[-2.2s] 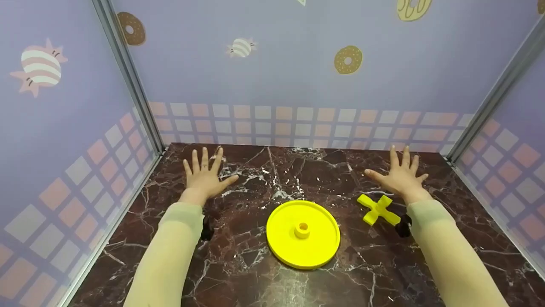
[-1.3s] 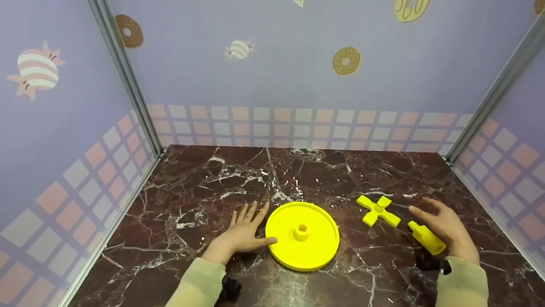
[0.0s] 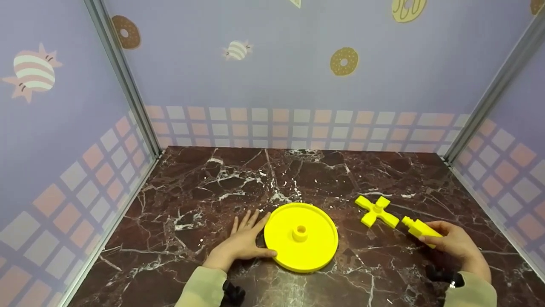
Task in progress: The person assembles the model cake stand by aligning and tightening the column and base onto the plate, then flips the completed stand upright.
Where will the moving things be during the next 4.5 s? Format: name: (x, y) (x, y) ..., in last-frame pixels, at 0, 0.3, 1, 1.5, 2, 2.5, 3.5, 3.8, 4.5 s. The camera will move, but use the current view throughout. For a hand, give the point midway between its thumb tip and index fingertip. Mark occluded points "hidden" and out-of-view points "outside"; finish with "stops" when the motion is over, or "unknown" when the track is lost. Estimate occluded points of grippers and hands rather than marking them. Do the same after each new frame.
yellow threaded column: (422, 231) (419, 224) (404, 209) (383, 205) (360, 205) (343, 207) (307, 214) stops
right hand: (417, 228) (413, 222) (397, 207) (379, 202) (361, 200) (340, 199) (303, 204) (301, 207) (299, 209)

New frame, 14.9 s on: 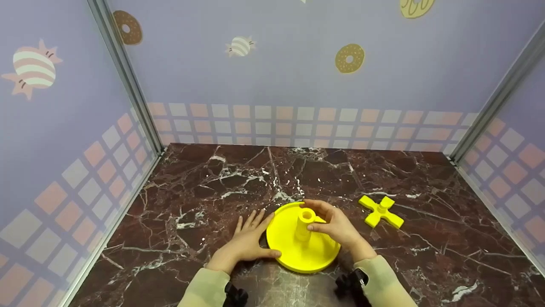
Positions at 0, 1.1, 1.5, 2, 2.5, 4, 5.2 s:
right hand: (301, 210) (301, 212) (300, 213) (300, 213) (301, 213) (387, 206) (391, 204)

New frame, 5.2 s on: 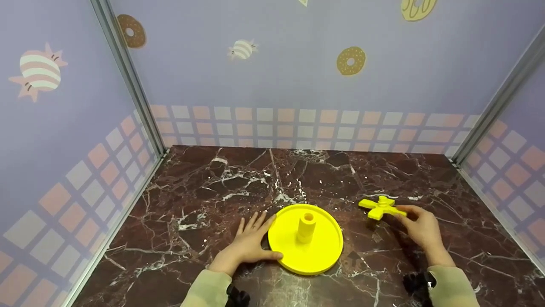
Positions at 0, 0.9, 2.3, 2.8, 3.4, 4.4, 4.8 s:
yellow cross-shaped base: (381, 207) (353, 202) (312, 206) (310, 210) stops
right hand: (393, 206) (369, 194) (329, 196) (324, 200) (321, 206) (319, 217) (319, 219)

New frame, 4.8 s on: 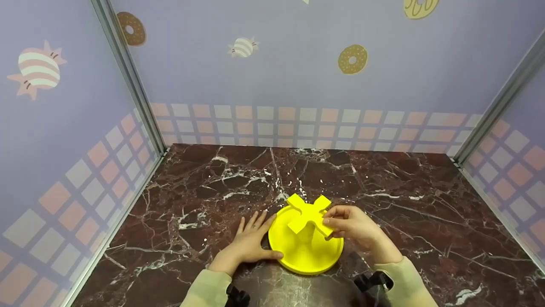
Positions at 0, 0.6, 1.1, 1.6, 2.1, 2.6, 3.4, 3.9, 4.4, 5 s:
right hand: (319, 218) (322, 198) (324, 202) (327, 214) (323, 221) (320, 224) (325, 199) (328, 206) (328, 217) (324, 221)

